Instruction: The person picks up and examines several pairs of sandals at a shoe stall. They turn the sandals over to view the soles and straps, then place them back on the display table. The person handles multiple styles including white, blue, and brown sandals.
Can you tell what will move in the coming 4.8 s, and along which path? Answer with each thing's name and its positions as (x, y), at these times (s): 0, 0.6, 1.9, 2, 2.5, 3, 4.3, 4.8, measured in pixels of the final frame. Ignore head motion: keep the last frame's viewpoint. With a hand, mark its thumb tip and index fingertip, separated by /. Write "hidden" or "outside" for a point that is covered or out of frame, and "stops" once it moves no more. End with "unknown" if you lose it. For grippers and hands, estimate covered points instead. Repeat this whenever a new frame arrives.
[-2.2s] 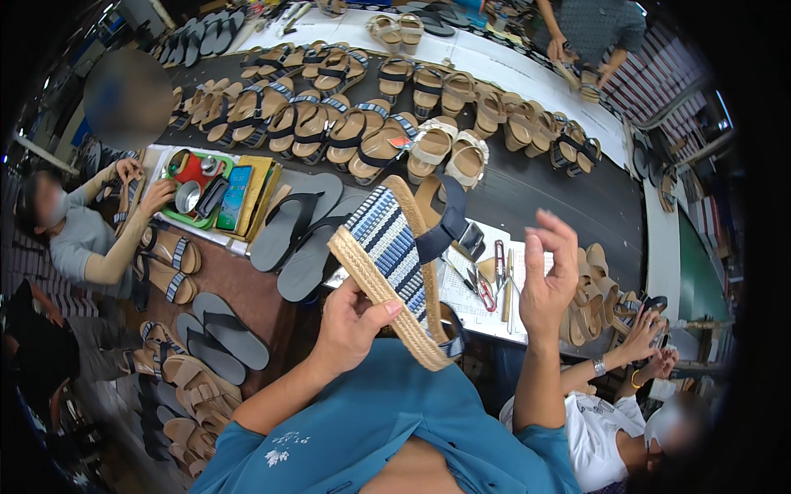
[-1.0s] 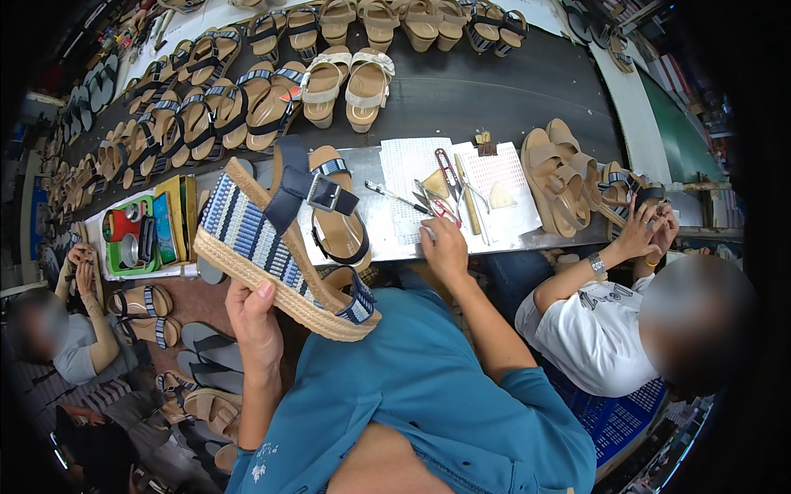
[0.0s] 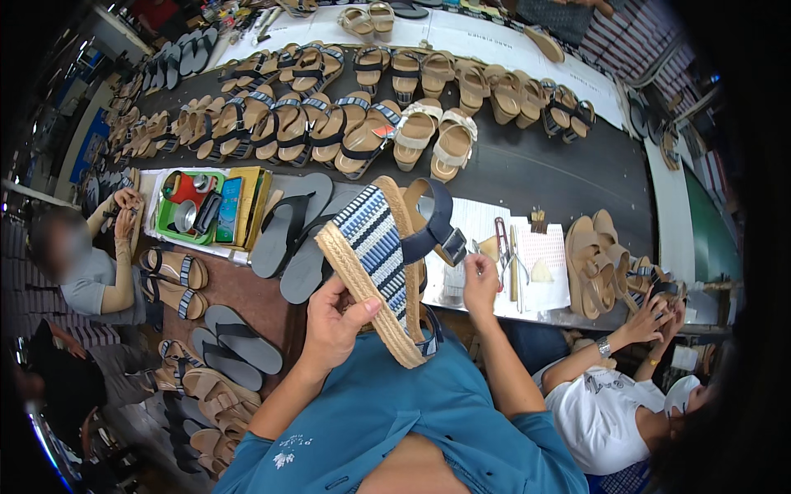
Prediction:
blue striped wedge sandal: (386, 266) (403, 279) (419, 269) (416, 272) (413, 290) (421, 242) (474, 239) (436, 263)
blue striped wedge sandal: (392, 206) (392, 206) (392, 206) (392, 206) (392, 206) hidden (399, 246) (362, 231)
left hand: (372, 299)/(373, 275) (398, 319)/(396, 287) (394, 321)/(387, 273) (388, 318)/(382, 271) (380, 325)/(391, 274) (385, 271)/(415, 253) (404, 272)/(388, 253) (334, 261)/(372, 244)
right hand: (465, 258)/(468, 259) (461, 231)/(466, 203) (472, 269)/(473, 239) (475, 266)/(473, 239) (467, 263)/(463, 259) (494, 276)/(476, 218) (509, 279)/(507, 245) (429, 288)/(435, 262)

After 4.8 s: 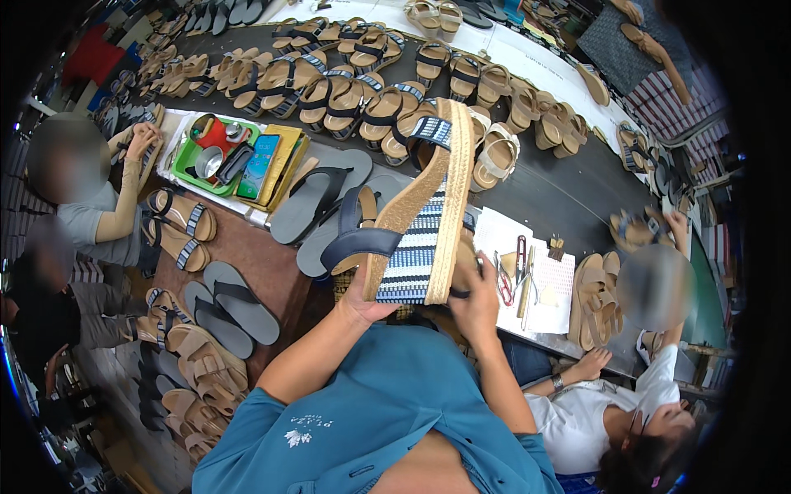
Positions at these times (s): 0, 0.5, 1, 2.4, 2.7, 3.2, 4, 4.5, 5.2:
blue striped wedge sandal: (465, 266) hidden hidden (456, 261) (471, 279) (509, 297) (529, 251) (587, 163) (402, 13)
blue striped wedge sandal: (414, 216) (425, 209) (432, 210) (419, 224) (410, 206) (444, 212) (480, 171) (529, 95) (375, 1)
left hand: (378, 238)/(418, 232) (363, 245)/(406, 218) (428, 231)/(381, 176) (382, 225)/(413, 218) (412, 226)/(364, 185) (430, 210)/(421, 181) (447, 154)/(476, 160) (428, 266)/(426, 248) (427, 273)/(423, 257)
right hand: (453, 289)/(464, 265) (445, 292)/(456, 270) (447, 295)/(457, 270) (443, 303)/(455, 291) (476, 262)/(484, 245) (532, 231)/(539, 229) (546, 130)/(545, 139) (562, 44)/(575, 64) outside

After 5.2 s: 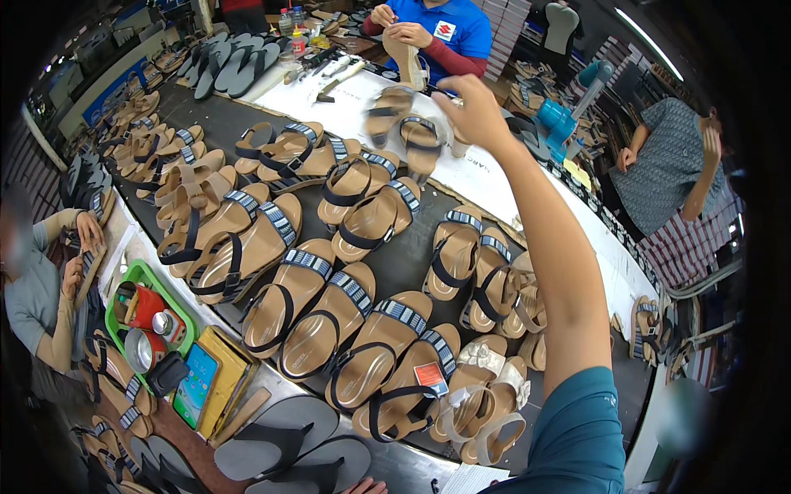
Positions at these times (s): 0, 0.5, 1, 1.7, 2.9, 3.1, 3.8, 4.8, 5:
blue striped wedge sandal: (388, 116) (363, 113) stops
taupe suede strap sandal: (529, 290) (529, 290) (564, 349) (384, 448) outside outside outside outside outside
taupe suede strap sandal: (589, 339) (589, 339) (625, 397) outside outside outside outside outside outside
left hand: outside/(384, 490) outside/(375, 485) outside/(374, 478) outside outside outside outside outside outside
right hand: (438, 102)/(443, 90) (610, 320)/(613, 323) (603, 419)/(597, 424) unknown

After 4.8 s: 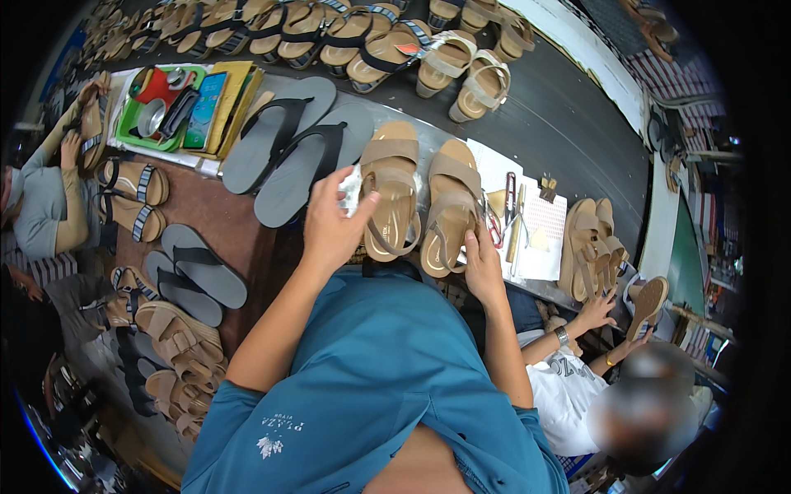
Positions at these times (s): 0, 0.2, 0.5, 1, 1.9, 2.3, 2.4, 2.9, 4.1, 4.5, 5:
taupe suede strap sandal: (391, 191) (384, 190) (377, 191) (364, 222) (392, 189) (401, 174) (411, 171) (399, 164) (396, 160) (387, 168) (389, 168)
taupe suede strap sandal: (451, 206) (449, 194) (449, 194) (449, 194) (449, 194) (427, 203) (422, 203) (420, 204) (415, 203) (424, 204) (430, 196)
pair of taupe suede sandals: (497, 25) (497, 25) (497, 25) (497, 25) (497, 25) (497, 25) (497, 25) (497, 25) (552, 8) (515, 8) (491, 18)
left hand: (377, 200)/(354, 173) (380, 204)/(363, 180) (356, 194)/(358, 178) (330, 207)/(348, 188) (357, 212)/(355, 201) (357, 190)/(353, 182) (364, 189)/(356, 178) (403, 208)/(379, 200) (390, 209)/(382, 199) (400, 214)/(391, 199) (412, 204)/(391, 212)
right hand: (472, 233)/(473, 216) (454, 218)/(465, 189) (405, 198)/(408, 177) (402, 213)/(413, 212) (451, 227)/(465, 209) (434, 243)/(438, 223) (441, 238)/(436, 228) (529, 77)/(521, 79) (549, 32)/(561, 16) (520, 16)/(523, 18) (527, 88)/(523, 83)

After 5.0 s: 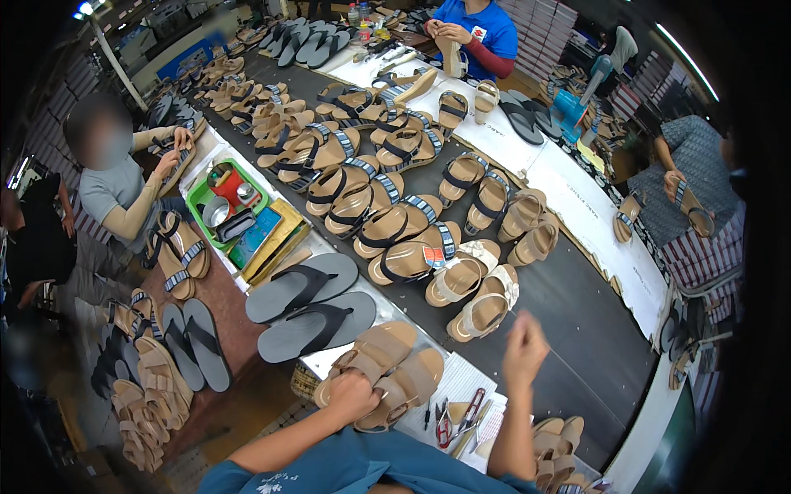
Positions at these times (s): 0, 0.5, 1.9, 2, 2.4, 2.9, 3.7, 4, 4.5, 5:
taupe suede strap sandal: (368, 362) (371, 355) (308, 368) (306, 369) (299, 364) (296, 362) (315, 376) (311, 378) (312, 384) (300, 376)
taupe suede strap sandal: (402, 388) (401, 386) (341, 407) (340, 408) (335, 406) (331, 404) (353, 419) (352, 420) (352, 426) (337, 418)
left hand: (381, 391)/(364, 389) (383, 382)/(370, 377) (299, 405)/(306, 400) (299, 406)/(305, 403) (292, 404)/(298, 400) (290, 403)/(294, 398) (305, 420)/(316, 417) (305, 424)/(317, 422) (307, 428)/(316, 424) (297, 419)/(305, 415)
right hand: (520, 323)/(521, 316) (430, 429)/(433, 423) (411, 403)/(422, 402) (414, 403)/(424, 403) (415, 405)/(421, 406) (417, 407)/(421, 408) (410, 400)/(416, 400) (410, 410)/(414, 407) (408, 402)/(424, 391) (423, 417)/(427, 416)

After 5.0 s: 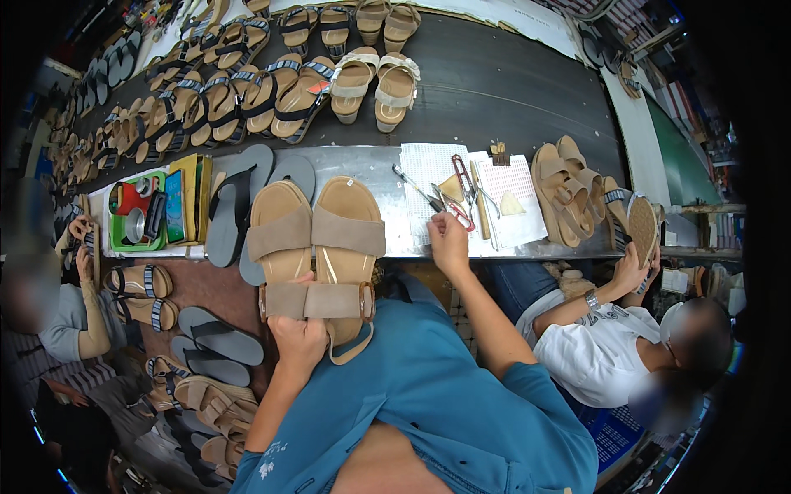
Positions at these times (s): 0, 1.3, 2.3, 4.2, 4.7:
taupe suede strap sandal: (282, 253) (297, 242) (325, 229) outside outside
taupe suede strap sandal: (346, 262) (361, 253) (373, 250) outside outside
left hand: (316, 298)/(319, 287) (324, 296)/(328, 283) (346, 281)/(342, 252) (367, 230)/(356, 218) (365, 227)/(353, 215)
right hand: (430, 222)/(433, 219) (422, 215)/(426, 216) (364, 196)/(350, 178) outside outside

